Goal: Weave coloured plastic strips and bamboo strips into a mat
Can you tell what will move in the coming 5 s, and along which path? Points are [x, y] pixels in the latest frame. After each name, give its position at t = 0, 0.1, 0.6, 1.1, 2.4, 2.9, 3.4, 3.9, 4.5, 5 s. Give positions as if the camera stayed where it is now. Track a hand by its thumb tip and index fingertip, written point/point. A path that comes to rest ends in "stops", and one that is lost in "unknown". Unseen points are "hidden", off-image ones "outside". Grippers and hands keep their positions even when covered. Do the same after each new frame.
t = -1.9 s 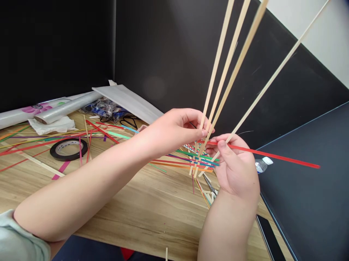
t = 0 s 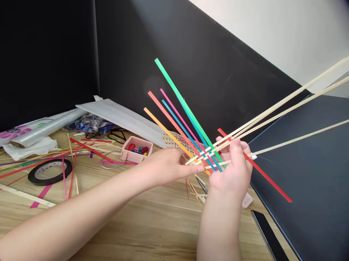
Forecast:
woven mat of coloured and bamboo strips: [206, 154] [208, 154] [196, 138] [198, 141] [125, 224] [126, 219] [131, 228] stops
red plastic strip: [254, 165] [254, 165] [255, 151] [233, 144] [143, 251] [142, 254] [143, 257] [143, 249] [147, 224] [147, 217]
left hand: [204, 168]/[192, 167] [207, 161]/[204, 158] [192, 136]/[186, 140] [194, 141]/[187, 147] [127, 227]/[119, 229] [120, 231]/[128, 211] [128, 242]/[137, 217] [127, 243]/[138, 218] [127, 244]/[138, 219] [125, 249]/[138, 217]
right hand: [236, 137]/[231, 146] [238, 137]/[232, 147] [268, 147]/[248, 158] [239, 141]/[228, 152] [201, 242]/[199, 240] [135, 251]/[131, 218] outside/[138, 218] [132, 244]/[138, 205] [139, 215]/[140, 194] [136, 249]/[138, 203]

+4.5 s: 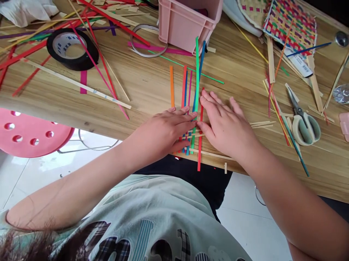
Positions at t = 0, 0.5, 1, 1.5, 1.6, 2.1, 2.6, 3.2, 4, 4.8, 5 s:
woven mat of coloured and bamboo strips: [190, 130] [191, 130] [191, 132] [191, 132] [191, 132] [191, 133] [191, 134] [186, 137] [185, 139] [188, 134] [188, 135]
red plastic strip: [201, 130] [201, 124] [199, 122] [198, 123] stops
left hand: [189, 142]/[198, 125] [188, 146]/[200, 123] [189, 146]/[200, 124] [189, 146]/[199, 123] [189, 146]/[199, 123] [190, 147]/[199, 124] [190, 147]/[199, 123] [161, 140]/[171, 135] [164, 152]/[170, 150] [181, 152]/[191, 139] [179, 152]/[191, 140]
right hand: [200, 122]/[198, 98] [199, 148]/[201, 107] [198, 153]/[198, 118] [202, 150]/[202, 129] [206, 149]/[206, 138] [205, 147]/[203, 136] [205, 147]/[203, 138] [208, 147]/[205, 138] [207, 139]/[200, 139] [212, 148]/[207, 149] [210, 144]/[205, 146]

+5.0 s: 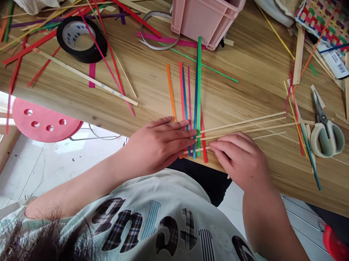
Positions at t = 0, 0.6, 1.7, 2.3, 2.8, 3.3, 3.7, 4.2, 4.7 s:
woven mat of coloured and bamboo strips: [194, 136] [193, 137] [194, 134] [193, 135] [194, 138] [200, 135] [206, 132] stops
red plastic strip: [202, 125] [202, 125] [202, 125] [203, 119] [204, 122] [213, 117] [220, 119] stops
left hand: [182, 153]/[196, 142] [179, 149]/[194, 143] [174, 144]/[191, 135] [177, 144]/[186, 129] [176, 145]/[190, 129] [188, 148]/[189, 133] [198, 150]/[195, 135] [196, 149]/[191, 138] [196, 149]/[192, 136]
right hand: [216, 147]/[210, 149] [218, 146]/[217, 141] [217, 141]/[213, 132] [203, 146]/[200, 127] [205, 146]/[204, 125] [198, 149]/[196, 135] [199, 150]/[201, 135] [199, 151]/[198, 136] [201, 147]/[198, 139]

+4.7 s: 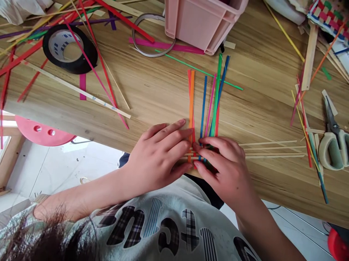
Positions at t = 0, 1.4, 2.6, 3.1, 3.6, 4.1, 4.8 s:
left hand: [192, 164]/[189, 148] [193, 158]/[196, 142] [190, 164]/[192, 142] [192, 163]/[192, 143] [194, 164]/[194, 142] [192, 165]/[192, 140] [197, 165]/[198, 145]
right hand: [198, 159]/[195, 151] [199, 163]/[200, 142] [200, 159]/[199, 144] [199, 159]/[197, 144] [196, 159]/[195, 145] [201, 162]/[203, 140] [201, 165]/[204, 148]

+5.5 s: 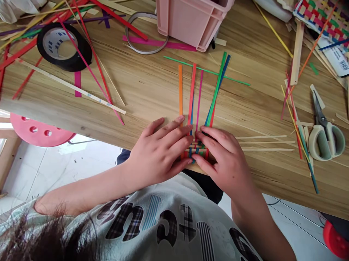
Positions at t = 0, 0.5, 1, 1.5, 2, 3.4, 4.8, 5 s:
left hand: [190, 160]/[192, 140] [190, 160]/[195, 141] [183, 163]/[196, 156] [185, 160]/[197, 153] [185, 161]/[193, 155] [185, 162]/[198, 151] [185, 161]/[193, 153] [184, 161]/[192, 154]
right hand: [197, 153]/[195, 136] [199, 157]/[199, 145] [207, 158]/[196, 151] [205, 159]/[198, 156] [204, 162]/[193, 159] [209, 157]/[198, 155] stops

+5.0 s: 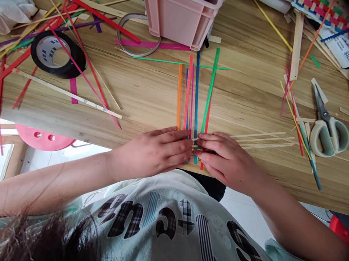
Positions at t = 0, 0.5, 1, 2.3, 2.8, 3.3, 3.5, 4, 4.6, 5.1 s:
red plastic strip: [207, 127] [207, 127] [207, 127] [207, 127] [207, 126] [207, 126] [206, 127] [206, 126] [202, 124] [201, 123]
left hand: [182, 163]/[190, 155] [181, 182]/[199, 157] [181, 173]/[195, 158] [177, 179]/[194, 157] [179, 178]/[195, 157] [177, 179]/[202, 158] [177, 178]/[201, 158] [175, 179]/[199, 163] [175, 178]/[199, 164] [176, 175]/[199, 163]
right hand: [204, 157]/[194, 156] [209, 159]/[198, 155] [208, 156]/[199, 156] [208, 157]/[199, 154] [210, 154]/[197, 143] [206, 155]/[202, 150] [206, 154]/[201, 151] [206, 153]/[201, 144] [205, 159]/[201, 139] [201, 158]/[201, 137]

